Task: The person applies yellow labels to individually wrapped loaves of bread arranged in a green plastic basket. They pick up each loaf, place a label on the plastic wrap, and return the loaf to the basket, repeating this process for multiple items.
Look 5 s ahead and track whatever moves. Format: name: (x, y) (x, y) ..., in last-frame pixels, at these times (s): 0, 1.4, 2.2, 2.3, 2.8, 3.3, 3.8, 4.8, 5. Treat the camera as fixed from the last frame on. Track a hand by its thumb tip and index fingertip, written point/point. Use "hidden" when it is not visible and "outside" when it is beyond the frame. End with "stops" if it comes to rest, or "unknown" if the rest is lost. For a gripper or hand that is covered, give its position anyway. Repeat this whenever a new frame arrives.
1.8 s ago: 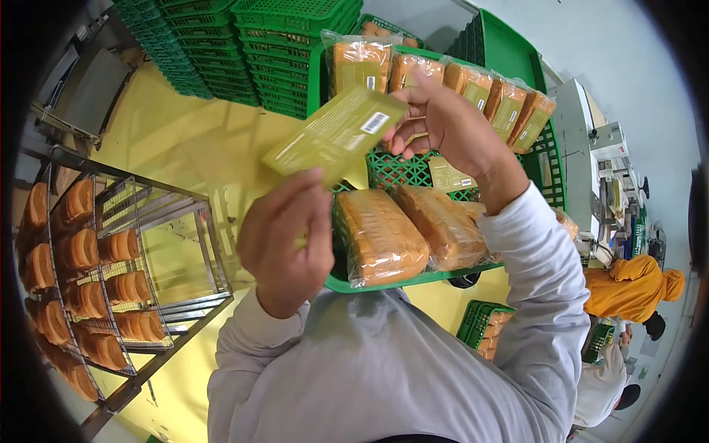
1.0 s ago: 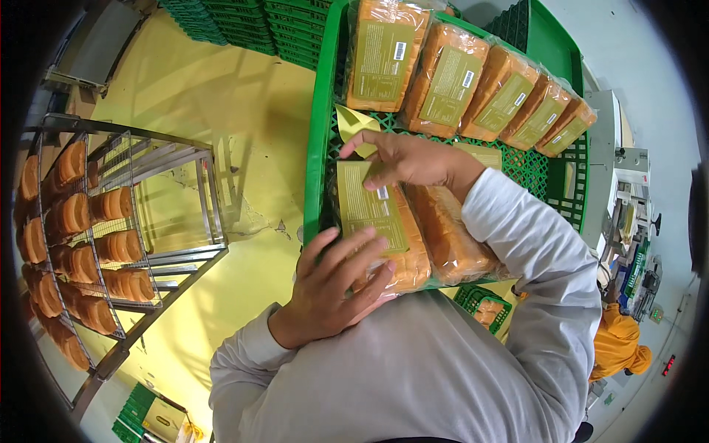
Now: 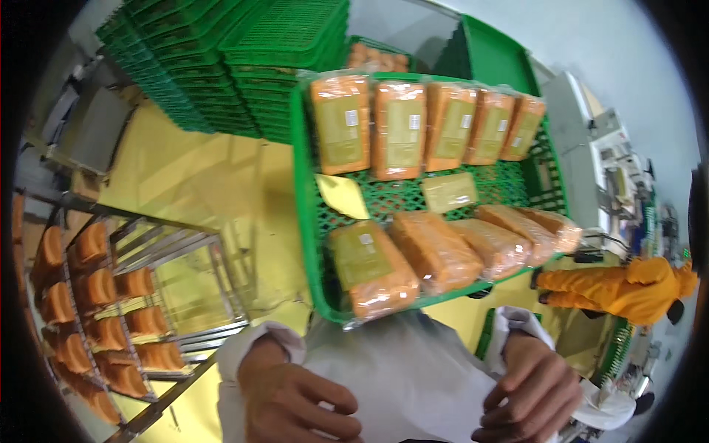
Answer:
olive-yellow barcode label: (450, 192) (443, 193) (441, 196) (399, 269) (285, 269) (289, 267) (333, 281) (316, 238) (224, 194)
yellow backing paper: hidden hidden hidden hidden hidden hidden hidden (364, 200) (393, 159)
left hand: outside (366, 302)/(358, 294) (415, 294)/(373, 239) (435, 306)/(415, 253) (329, 296)/(318, 278) (322, 305)/(305, 284) (344, 307)/(328, 297) (270, 251)/(262, 247) (191, 262)/(186, 259)
right hand: outside/(499, 441) (454, 207)/(442, 177) (465, 193)/(479, 176) (428, 266)/(442, 243) (356, 287)/(358, 281) (350, 296)/(347, 286) (365, 285)/(369, 279) (392, 222)/(398, 222) (416, 150)/(420, 155)

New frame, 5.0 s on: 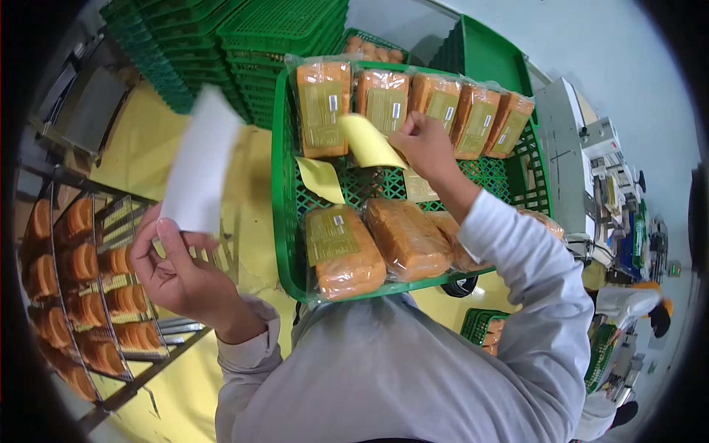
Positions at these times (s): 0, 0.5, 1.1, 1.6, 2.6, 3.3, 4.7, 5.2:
olive-yellow barcode label: (203, 161) (382, 126) (404, 227) (411, 224) stops
olive-yellow barcode label: (421, 186) (421, 186) (421, 186) (421, 186) (421, 186) (415, 180) (366, 194) (374, 208)
yellow backing paper: (371, 142) (343, 184) (343, 184) hidden hidden hidden hidden hidden
left hand: (167, 224)/(163, 222) (421, 254)/(418, 225) (422, 281)/(418, 264) (415, 285)/(422, 251) (427, 304)/(443, 270) (432, 301)/(445, 267) (433, 205)/(430, 202) (438, 218)/(436, 213)
right hand: (395, 134)/(399, 138) (419, 117)/(410, 112) (402, 217)/(397, 211) (463, 216)/(447, 225) (443, 172)/(441, 166) (428, 198)/(422, 169) (450, 211)/(442, 201) (448, 214)/(447, 211)

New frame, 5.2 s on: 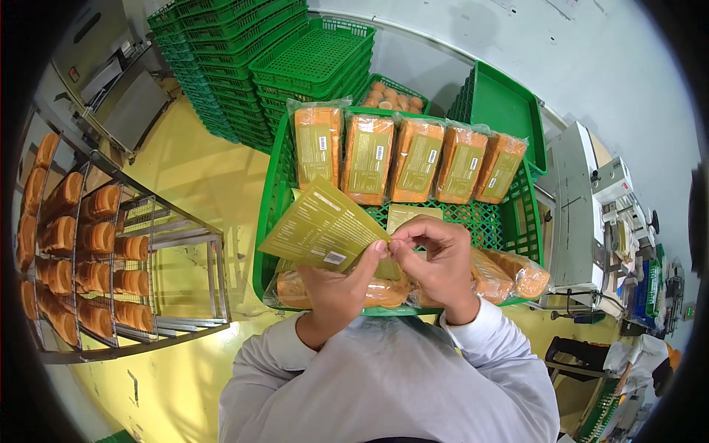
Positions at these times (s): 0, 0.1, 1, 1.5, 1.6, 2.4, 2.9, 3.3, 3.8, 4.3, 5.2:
olive-yellow barcode label: (323, 229) (330, 236) (252, 216) (233, 184) (373, 172) (436, 232) (436, 251) (445, 232) hidden hidden (431, 244)
yellow backing paper: hidden hidden (312, 195) (315, 212) hidden hidden hidden hidden hidden hidden hidden
left hand: (378, 244)/(375, 239) (380, 245)/(377, 239) (234, 227)/(235, 227) (290, 237)/(285, 231) (354, 245)/(353, 237) (439, 311)/(432, 287) (442, 311)/(437, 290) (438, 309)/(429, 273) (420, 298)/(411, 262) (402, 295)/(389, 261) (387, 311)/(380, 269)
right hand: (395, 244)/(394, 241) (395, 245)/(393, 240) (341, 186)/(351, 187) (384, 106)/(353, 158) (415, 120)/(388, 153) (429, 217)/(418, 201) (417, 257)/(404, 246) (471, 282)/(440, 292) (438, 224)/(432, 205) (436, 209)/(432, 186) (433, 220)/(433, 205)

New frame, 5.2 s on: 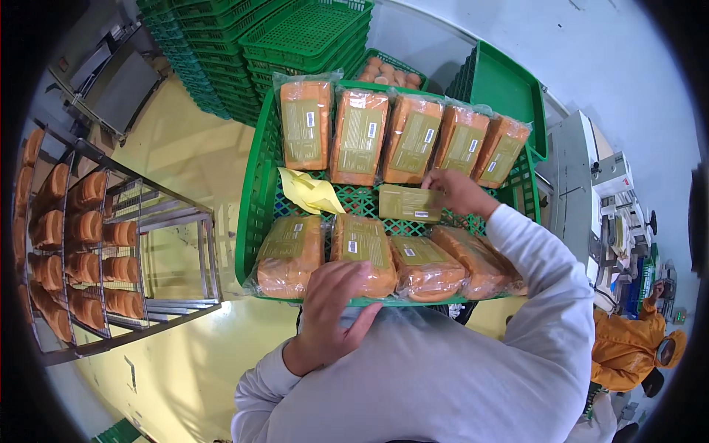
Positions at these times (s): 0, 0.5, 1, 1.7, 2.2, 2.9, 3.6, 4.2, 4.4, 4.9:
olive-yellow barcode label: (410, 204) (375, 186) hidden hidden (369, 237) (386, 187) (318, 155) (469, 223) (464, 233) (466, 244)
left hand: (375, 305)/(367, 265) (409, 234)/(394, 173) (399, 221)/(388, 203) (374, 205)/(369, 180) (410, 253)/(402, 234) (397, 239)/(389, 214) (313, 233)/(311, 227) (471, 306)/(482, 274) (470, 304)/(480, 277) (471, 297)/(476, 279)
right hand: (427, 207)/(427, 191) (417, 230)/(422, 211) (416, 240)/(419, 240) (418, 242)/(413, 237) (426, 257)/(429, 253) (405, 246)/(403, 240) (421, 103)/(378, 141) (487, 196)/(481, 193) (477, 207)/(471, 204) (463, 225)/(459, 223)

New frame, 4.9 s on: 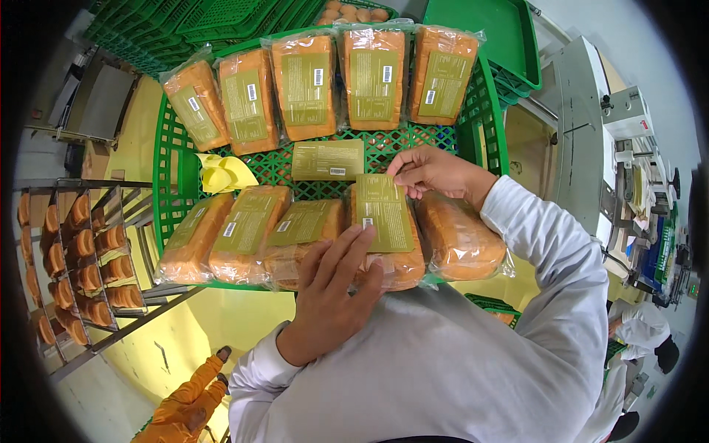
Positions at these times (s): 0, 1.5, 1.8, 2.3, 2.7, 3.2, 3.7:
olive-yellow barcode label: (328, 159) (344, 162) (348, 161) (326, 131) (271, 63) (154, 156) (162, 213)
left hand: (380, 288)/(378, 268) (328, 183)/(336, 159) (333, 170)/(344, 143) (355, 141)/(364, 128) (277, 115)/(274, 102) (177, 219)/(188, 180) (200, 243)/(200, 232)
right hand: (396, 182)/(392, 180) (427, 368)/(436, 297) (411, 358)/(416, 282) (432, 304)/(426, 235) (287, 201)/(299, 154) (208, 183)/(220, 185) (222, 243)/(225, 239)

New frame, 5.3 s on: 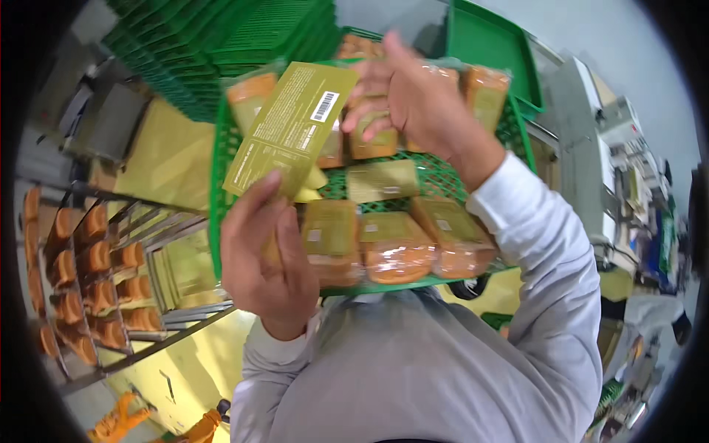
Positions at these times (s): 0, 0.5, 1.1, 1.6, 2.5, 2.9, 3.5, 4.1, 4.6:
olive-yellow barcode label: (291, 130) (517, 176) (505, 216) (501, 208) hidden hidden hidden hidden hidden
bunch of yellow backing papers: (312, 183) (312, 183) (312, 183) (312, 183) (305, 194) (447, 147) (544, 291) (474, 284) (487, 253)
yellow backing paper: hidden (345, 180) (345, 180) (345, 180) (350, 143) (523, 210) (556, 301) (477, 284) hidden
left hand: (281, 207)/(273, 196) (505, 273)/(515, 234) (506, 261)/(508, 253) (463, 287)/(472, 258) (281, 206)/(294, 185) (411, 158)/(438, 142) (552, 310)/(557, 297) (503, 315)/(512, 299) (489, 339)/(479, 302)
right hand: (360, 87)/(349, 97) (519, 145)/(510, 144) (493, 190)/(487, 191) (509, 240)/(485, 220) (359, 157)/(356, 138) (527, 226)/(530, 193) (560, 305)/(561, 286) (490, 282)/(484, 276) (513, 282)/(512, 280)

